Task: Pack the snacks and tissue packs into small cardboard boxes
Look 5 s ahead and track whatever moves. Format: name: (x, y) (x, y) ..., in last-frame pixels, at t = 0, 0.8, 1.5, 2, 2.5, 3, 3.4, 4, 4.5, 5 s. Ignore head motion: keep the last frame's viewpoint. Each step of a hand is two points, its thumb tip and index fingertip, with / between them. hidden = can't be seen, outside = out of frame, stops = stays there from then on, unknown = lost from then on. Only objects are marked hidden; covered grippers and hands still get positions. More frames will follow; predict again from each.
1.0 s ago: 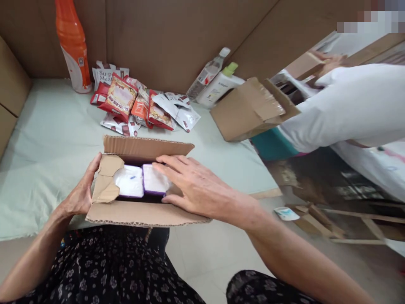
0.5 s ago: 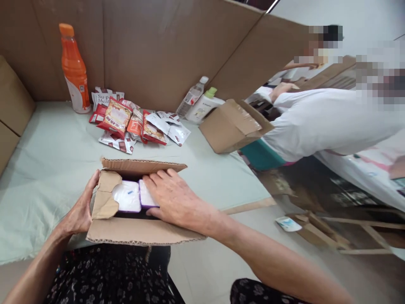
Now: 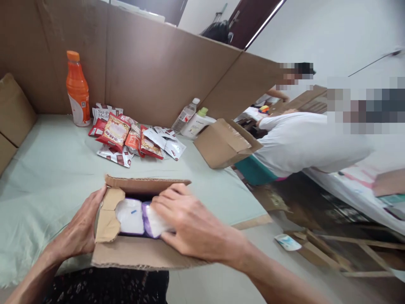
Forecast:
small cardboard box with torn flaps: (144, 223) (147, 216) (143, 214) (108, 200) (38, 136) hidden hidden (43, 113) stops
purple tissue pack: (157, 220) (155, 123) (162, 120) stops
purple tissue pack: (130, 216) (130, 216) (141, 208) (139, 123) (143, 114) stops
small brown cardboard box: (225, 144) (225, 144) (225, 144) (225, 144) (225, 144) (225, 144) (235, 135) (221, 190) (153, 214) (151, 216)
large red, green and yellow snack bag: hidden hidden hidden hidden hidden hidden hidden (228, 176) (152, 219) (198, 165)
left hand: (113, 232)/(104, 186) (110, 228)/(102, 183) (115, 239)/(101, 184) (83, 233)/(61, 187) (38, 143)/outside (94, 166)/(79, 152) (104, 179)/(98, 169) (113, 190)/(104, 168) (108, 242)/(102, 180) (116, 233)/(113, 186)
right hand: (161, 223)/(153, 215) (188, 115)/(181, 121) (159, 216)/(138, 194) (169, 146)/(172, 137) (157, 179)/(155, 176) (161, 173)/(158, 167) (241, 134)/(253, 129) (238, 202)/(237, 202) (195, 234)/(170, 227) (214, 178)/(218, 182)

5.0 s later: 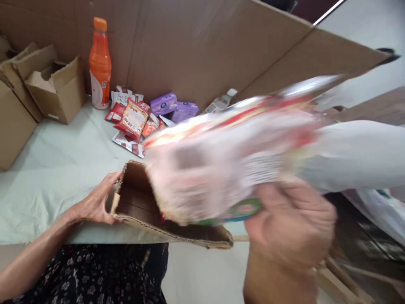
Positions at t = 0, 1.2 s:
small brown cardboard box: (161, 207) (27, 130)
left hand: (123, 217)/(125, 171) (52, 173)/(7, 163)

